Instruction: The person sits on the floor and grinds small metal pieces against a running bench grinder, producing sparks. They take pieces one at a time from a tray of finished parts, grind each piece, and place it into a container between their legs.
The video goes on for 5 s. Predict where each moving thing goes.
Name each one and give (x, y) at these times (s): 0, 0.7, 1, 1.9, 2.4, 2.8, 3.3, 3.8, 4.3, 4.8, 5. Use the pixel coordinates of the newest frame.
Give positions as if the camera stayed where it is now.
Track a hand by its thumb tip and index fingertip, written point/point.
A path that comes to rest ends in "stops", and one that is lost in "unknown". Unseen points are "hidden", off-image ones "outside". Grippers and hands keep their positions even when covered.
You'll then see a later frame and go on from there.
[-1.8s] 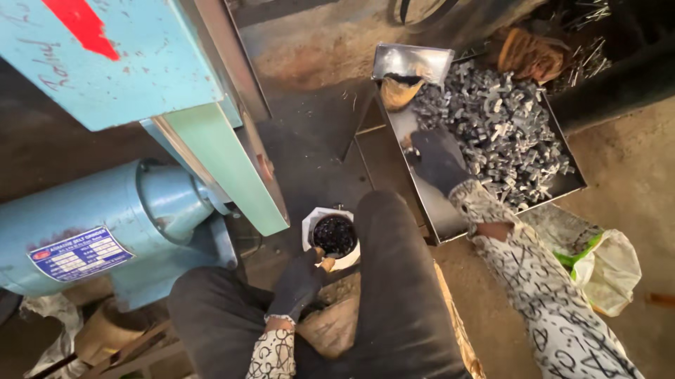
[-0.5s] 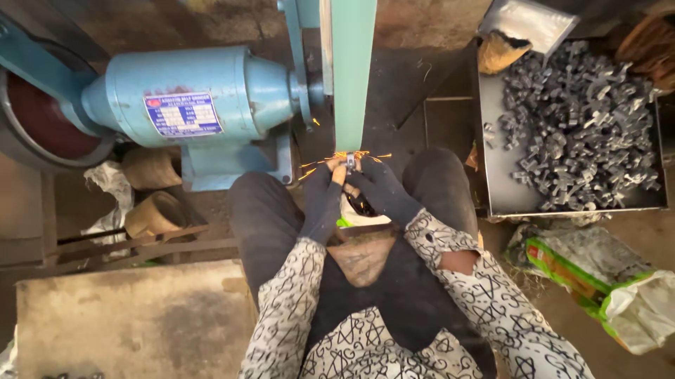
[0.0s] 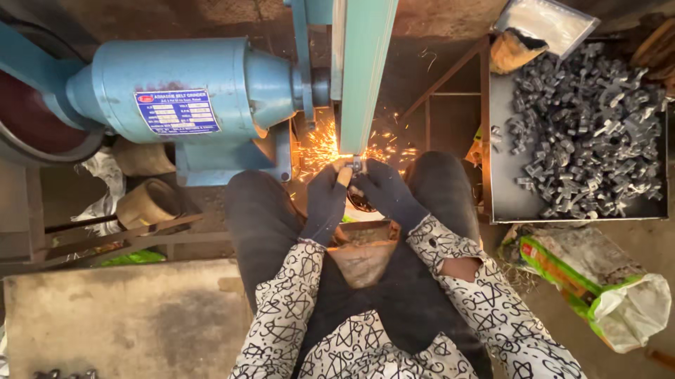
small metal piece: (355, 165) (362, 167) (361, 166) (370, 171) (360, 159) (368, 152) hidden hidden hidden hidden hidden
small metal piece: hidden hidden hidden hidden hidden hidden hidden (398, 165) (375, 164) (355, 162) (357, 164)
left hand: (348, 170)/(354, 163) (354, 168)/(356, 160) (349, 167)/(355, 160) (357, 167)/(360, 164) (352, 164)/(359, 164) (357, 162)/(360, 161) (386, 208)/(376, 203) (359, 171)/(371, 175) (348, 169)/(354, 166) stops
right hand: (355, 179)/(355, 174) (367, 174)/(369, 167) (360, 177)/(353, 179) (378, 176)/(382, 163) (365, 159)/(368, 162) (374, 153)/(370, 151) (494, 146)/(501, 125) (392, 171)/(386, 155) (343, 188)/(346, 199) (352, 176)/(352, 181) (356, 179)/(355, 180)

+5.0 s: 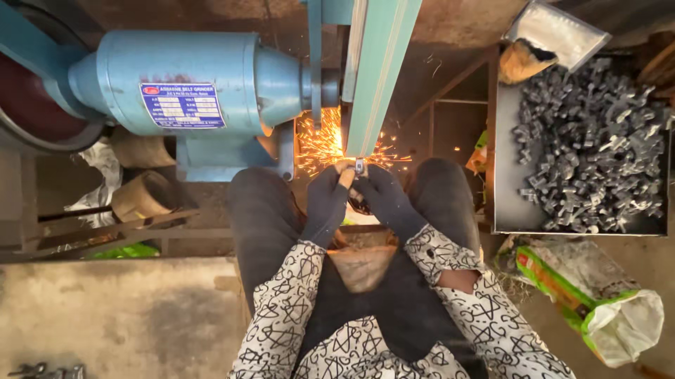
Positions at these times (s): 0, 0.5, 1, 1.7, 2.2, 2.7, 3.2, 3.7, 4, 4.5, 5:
small metal piece: (360, 166) (366, 159) (361, 168) (375, 163) (369, 173) (369, 158) hidden hidden hidden hidden hidden
small metal piece: hidden hidden hidden hidden hidden hidden hidden hidden hidden (355, 180) (359, 165)
left hand: (350, 170)/(357, 166) (358, 169)/(356, 175) (358, 173)/(364, 164) (361, 169)/(356, 171) (354, 174)/(354, 162) (358, 166)/(363, 167) (381, 206)/(375, 189) (391, 198)/(388, 186) (354, 171)/(371, 172) (345, 168)/(353, 169) (352, 165)/(355, 169)
right hand: (358, 181)/(357, 182) (369, 169)/(367, 169) (368, 182)/(361, 176) (380, 171)/(377, 165) (371, 183)/(367, 181) (374, 165)/(370, 167) (466, 147)/(483, 133) (491, 167)/(499, 163) (362, 193)/(367, 180) (346, 192)/(344, 202) (358, 175)/(359, 179)

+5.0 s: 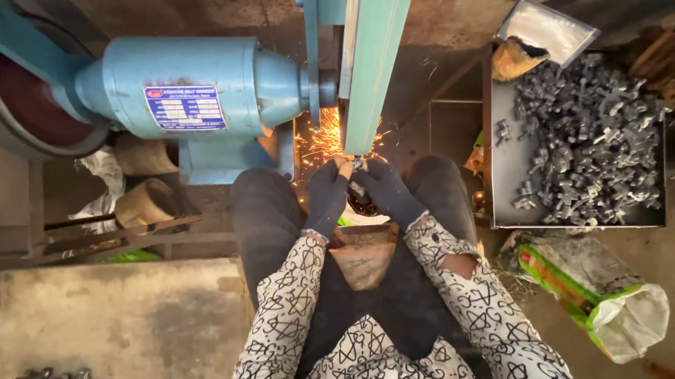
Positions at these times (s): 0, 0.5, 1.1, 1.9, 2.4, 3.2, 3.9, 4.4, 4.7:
small metal piece: (358, 163) (366, 159) (366, 164) (377, 159) (367, 172) (375, 147) hidden hidden hidden
small metal piece: hidden hidden hidden hidden hidden hidden hidden (351, 173) (360, 163)
left hand: (350, 164)/(353, 167) (355, 172)/(360, 172) (362, 171)/(364, 161) (361, 167)/(362, 161) (353, 176)/(352, 166) (359, 160)/(352, 175) (373, 174)/(376, 171) (346, 167)/(356, 165) (349, 165)/(355, 164)
right hand: (356, 174)/(358, 178) (367, 172)/(363, 172) (371, 179)/(370, 173) (382, 169)/(377, 164) (368, 182)/(364, 183) (376, 155)/(372, 154) (432, 148)/(431, 139) (350, 185)/(347, 189) (356, 176)/(355, 182)

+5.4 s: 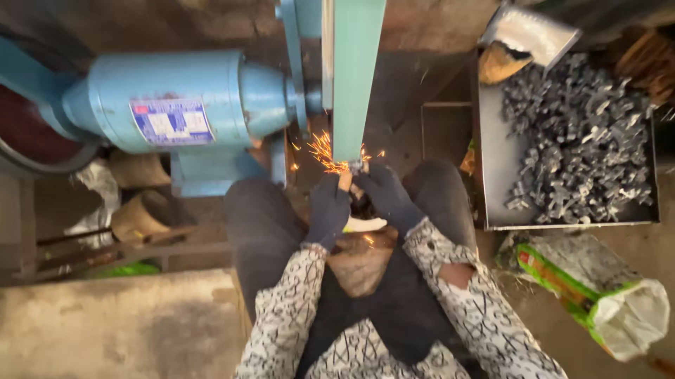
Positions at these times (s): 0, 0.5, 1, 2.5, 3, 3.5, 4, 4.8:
small metal piece: (355, 166) (352, 174) (354, 167) (365, 152) hidden hidden hidden hidden
left hand: (346, 179)/(347, 182) (350, 181)/(353, 171) (344, 169)/(342, 179) (351, 167)/(351, 171) (376, 210)/(366, 198) (375, 211)/(365, 205) (369, 210)/(360, 200) (336, 176)/(345, 169)
right hand: (358, 177)/(358, 181) (361, 183)/(361, 177) (359, 171)/(360, 171) (367, 159)/(365, 151) (505, 88)/(546, 63) (520, 110)/(526, 107) (557, 124)/(571, 115) (340, 199)/(336, 204)

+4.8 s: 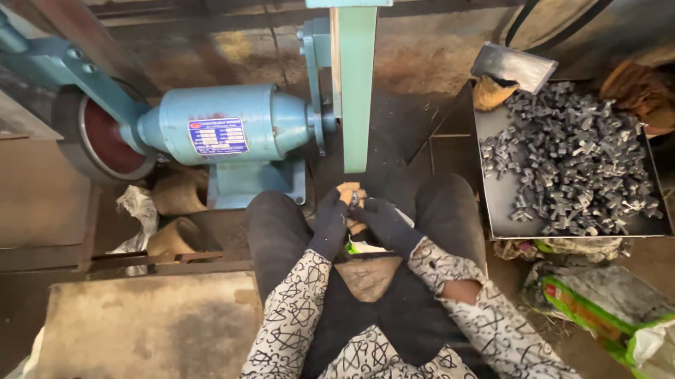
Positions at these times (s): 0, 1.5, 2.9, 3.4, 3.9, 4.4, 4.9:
small metal piece: (355, 198) (367, 183) (374, 191) (368, 186) (374, 175) hidden hidden
left hand: (348, 190)/(356, 185) (358, 190)/(357, 192) (364, 195)/(370, 188) (358, 192)/(354, 186) (364, 184)/(369, 190) (387, 236)/(375, 234) (384, 228)/(376, 225)
right hand: (352, 211)/(348, 216) (366, 193)/(365, 193) (382, 196)/(379, 184) (371, 189)/(366, 193) (379, 178)/(375, 176) (493, 169)/(509, 151) (487, 172)/(510, 149)

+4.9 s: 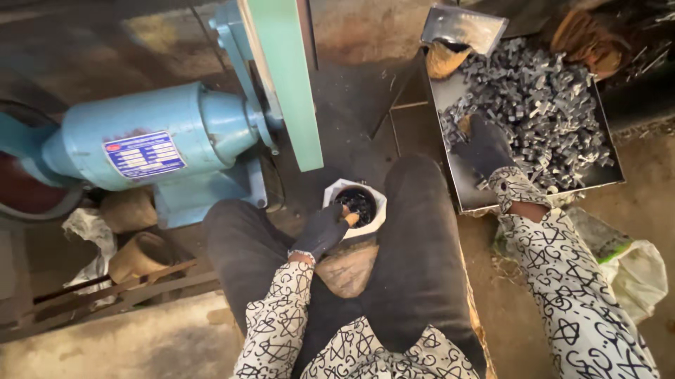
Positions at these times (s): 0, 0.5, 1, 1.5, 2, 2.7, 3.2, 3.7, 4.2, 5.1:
small metal piece: hidden hidden (320, 176) (323, 180) (329, 175) (326, 180) (332, 176) (335, 180) (328, 179) hidden
left hand: (354, 217)/(345, 214) (292, 179)/(306, 171) (311, 184)/(316, 175) (314, 185)/(315, 179) (322, 187)/(321, 189) (324, 189)/(324, 181) (319, 181)/(321, 177) (329, 189)/(330, 179) (316, 184)/(313, 175) (352, 215)/(344, 203)
right hand: (449, 144)/(468, 117) (328, 192)/(332, 186) (320, 192)/(318, 195) (326, 193)/(327, 191) (331, 183)/(326, 181) (333, 187)/(326, 186) (337, 182)/(335, 180) (346, 186)/(342, 176) (331, 184)/(327, 188) (432, 141)/(437, 121)

